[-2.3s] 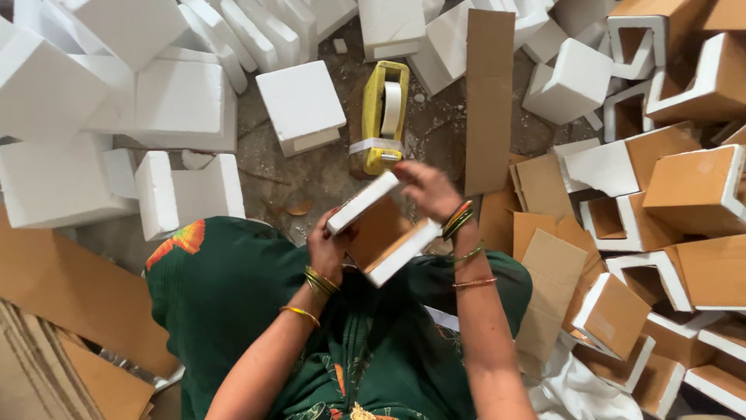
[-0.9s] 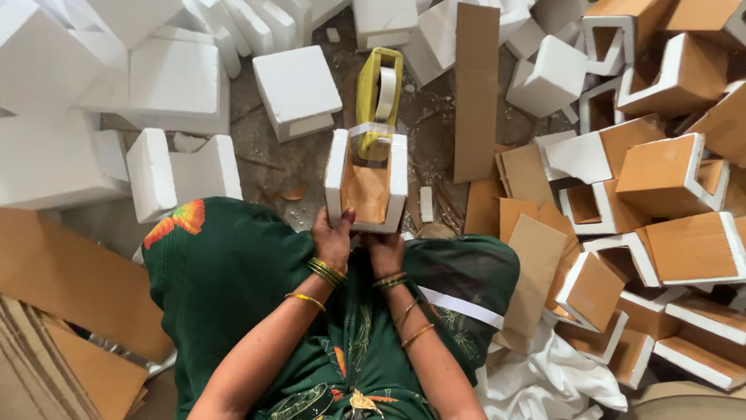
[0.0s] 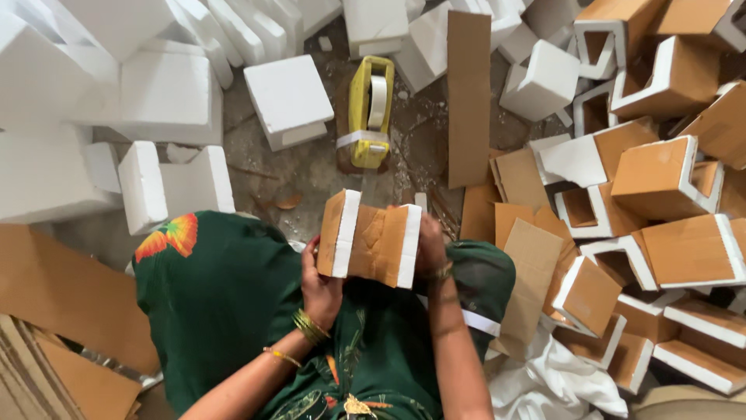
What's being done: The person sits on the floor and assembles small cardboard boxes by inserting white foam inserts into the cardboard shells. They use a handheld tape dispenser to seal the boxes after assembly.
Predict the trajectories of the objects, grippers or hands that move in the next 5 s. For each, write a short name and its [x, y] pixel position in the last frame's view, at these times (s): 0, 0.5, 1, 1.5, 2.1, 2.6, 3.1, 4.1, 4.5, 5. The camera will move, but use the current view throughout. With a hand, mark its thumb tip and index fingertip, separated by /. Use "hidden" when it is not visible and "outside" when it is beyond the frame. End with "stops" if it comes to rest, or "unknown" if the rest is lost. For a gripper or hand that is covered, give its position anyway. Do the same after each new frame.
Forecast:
cardboard-covered foam channel: [369, 239] [368, 252] [387, 328] [395, 339] [383, 274] outside hidden hidden hidden hidden
white U-shaped foam insert: [289, 100] [289, 100] [289, 100] [289, 100] [289, 100] [289, 100] [289, 100] [281, 100] [399, 165] [417, 208]
long cardboard strip: [469, 100] [469, 100] [469, 100] [469, 100] [469, 100] [469, 100] [469, 100] [426, 180] [377, 240] [386, 208]
left hand: [343, 262]/[322, 237] [341, 267]/[323, 246] [356, 305]/[381, 297] [370, 315]/[398, 315] [354, 267]/[348, 231] [349, 265]/[331, 240] [351, 263]/[339, 239] [299, 148]/[279, 122] [359, 224]/[360, 218] [350, 236]/[337, 204]
right hand: [411, 214]/[396, 209] [352, 201]/[358, 213] [414, 298]/[397, 281] [418, 314]/[404, 289] [429, 260]/[419, 233] [560, 196]/[562, 196] [470, 195]/[496, 175] [392, 210]/[405, 191] [418, 192]/[431, 179] [437, 217]/[453, 194]

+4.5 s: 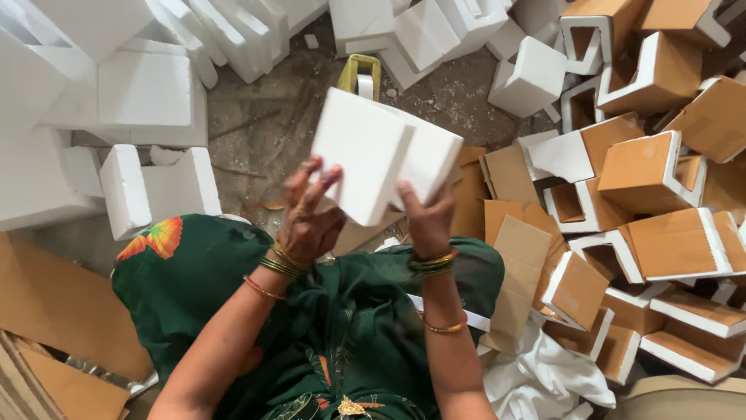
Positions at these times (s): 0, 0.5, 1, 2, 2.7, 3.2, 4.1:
white U-shaped foam insert: [382, 155] [404, 199] [389, 201] [373, 201] [368, 227] [356, 197] [360, 206]
long cardboard strip: [361, 233] [373, 199] [386, 195] [400, 180] [388, 246] [356, 234] [343, 264]
left hand: [344, 217]/[344, 211] [336, 228]/[323, 195] [336, 219]/[334, 211] [362, 216]/[362, 214] [361, 253]/[360, 250] [364, 218]/[361, 218] [347, 194]/[334, 171]
right hand: [403, 183]/[417, 169] [424, 206]/[439, 183] [412, 204]/[424, 183] [384, 205]/[399, 187] [400, 187]/[404, 182] [364, 174]/[379, 163] [364, 191]/[374, 163]

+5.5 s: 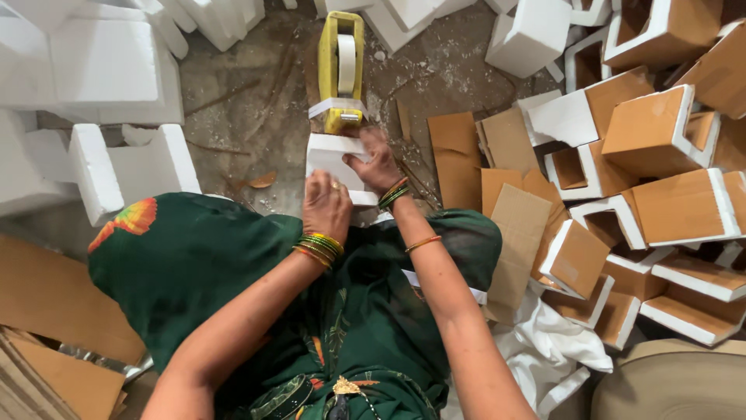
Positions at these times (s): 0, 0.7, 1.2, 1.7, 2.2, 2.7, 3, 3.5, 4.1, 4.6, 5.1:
white U-shaped foam insert: [340, 169] [345, 172] [344, 177] [319, 153] [319, 152] [348, 170] [347, 168] [346, 171] [345, 173] stops
long cardboard strip: [356, 215] [345, 221] [345, 221] [345, 221] [345, 221] [345, 221] [345, 221] [335, 220] [338, 222] [336, 226] [337, 228]
short orange-brown cardboard sheet: [508, 184] [533, 211] [416, 146] [356, 162] [354, 159] [337, 177] [340, 178] [347, 174] [345, 174] [346, 182] [346, 182]
left hand: [333, 195]/[330, 175] [338, 205]/[341, 187] [343, 216]/[343, 190] [328, 186]/[313, 162] [333, 189]/[308, 163] [322, 191]/[309, 166] [315, 166]/[301, 142] [327, 170]/[306, 140] [336, 171]/[298, 127] [327, 172]/[306, 147] [334, 172]/[307, 123]
right hand: [345, 161]/[349, 134] [529, 151]/[527, 142] [447, 198]/[478, 185] [377, 244]/[357, 215] [343, 198]/[346, 175] [333, 182]/[325, 170] [328, 182]/[322, 176] [375, 172]/[389, 150] [363, 163]/[376, 160] [360, 176]/[373, 161] [364, 161]/[366, 153]

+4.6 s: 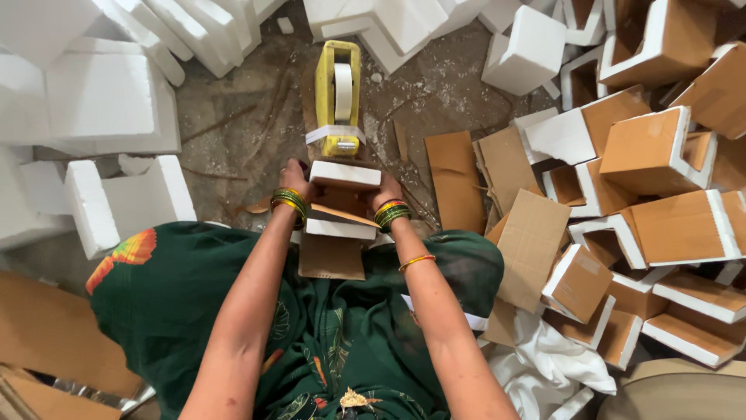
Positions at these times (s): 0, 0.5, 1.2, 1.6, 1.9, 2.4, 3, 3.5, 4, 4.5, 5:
long cardboard strip: [332, 255] [332, 261] [323, 267] [313, 270] [309, 274] [308, 287] [306, 295] [318, 288] [313, 274] stops
left hand: [324, 191]/[302, 166] [331, 192]/[303, 144] [326, 164]/[321, 161] [318, 160]/[319, 154] [321, 169]/[325, 157] [335, 192]/[339, 167] [339, 195]/[336, 166] [337, 202]/[327, 162] [339, 195]/[332, 165] [331, 189]/[325, 155] [328, 190]/[336, 167]
right hand: [357, 194]/[370, 179] [361, 181]/[363, 172] [357, 190]/[361, 160] [360, 171]/[356, 159] [350, 173]/[353, 160] [355, 130]/[356, 122] [353, 206]/[352, 202] [365, 192]/[374, 184] [353, 167]/[342, 169] [352, 197]/[353, 182] [390, 147]/[382, 132]

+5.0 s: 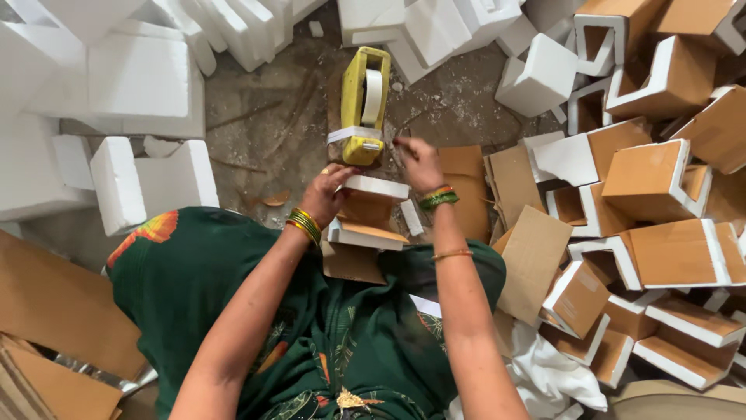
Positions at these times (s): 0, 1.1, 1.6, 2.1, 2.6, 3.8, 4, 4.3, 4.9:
white U-shaped foam insert: [371, 211] [371, 214] [369, 222] [371, 225] [383, 218] [362, 221] [361, 220] [360, 216] [344, 210]
long cardboard strip: [353, 261] [355, 263] [355, 269] [353, 262] [358, 194] [360, 185] [359, 183] [359, 217] [344, 211]
short orange-brown cardboard sheet: [368, 213] [359, 215] [368, 226] [372, 231] [385, 222] [361, 221] [360, 221] [359, 217] [344, 212]
left hand: [347, 192]/[357, 170] [353, 197]/[354, 171] [359, 205]/[358, 175] [359, 208]/[341, 184] [374, 223]/[354, 182] [341, 205]/[336, 178] [343, 204]/[340, 186] [354, 201]/[340, 177] [347, 205]/[325, 163]
right hand: [406, 158]/[400, 144] [366, 204]/[370, 208] [361, 178]/[372, 173] [375, 210]/[387, 184] [394, 217]/[425, 213] [368, 194]/[365, 179] [367, 198]/[364, 181] [363, 194]/[365, 182] [352, 195]/[353, 188]

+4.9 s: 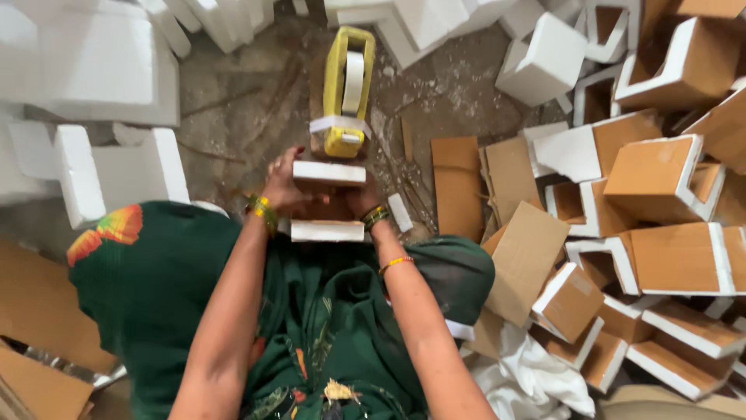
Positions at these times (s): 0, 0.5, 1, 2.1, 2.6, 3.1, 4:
white U-shaped foam insert: [329, 201] [331, 203] [329, 207] [340, 212] [358, 214] [346, 212] [352, 201]
long cardboard strip: [329, 202] [331, 204] [329, 209] [340, 213] [358, 216] [346, 213] [352, 202]
short orange-brown cardboard sheet: [329, 203] [332, 204] [329, 207] [341, 213] [362, 214] [346, 210] [338, 202]
left hand: [329, 197]/[305, 152] [320, 183]/[336, 163] [326, 184]/[336, 167] [347, 195]/[329, 165] [363, 200]/[354, 166] [325, 189]/[336, 166] [339, 182]/[336, 158]
right hand: [338, 184]/[339, 176] [367, 178]/[365, 152] [357, 183]/[354, 177] [346, 162]/[341, 166] [403, 163]/[401, 157] [368, 116]/[368, 115] [341, 200]/[351, 200]

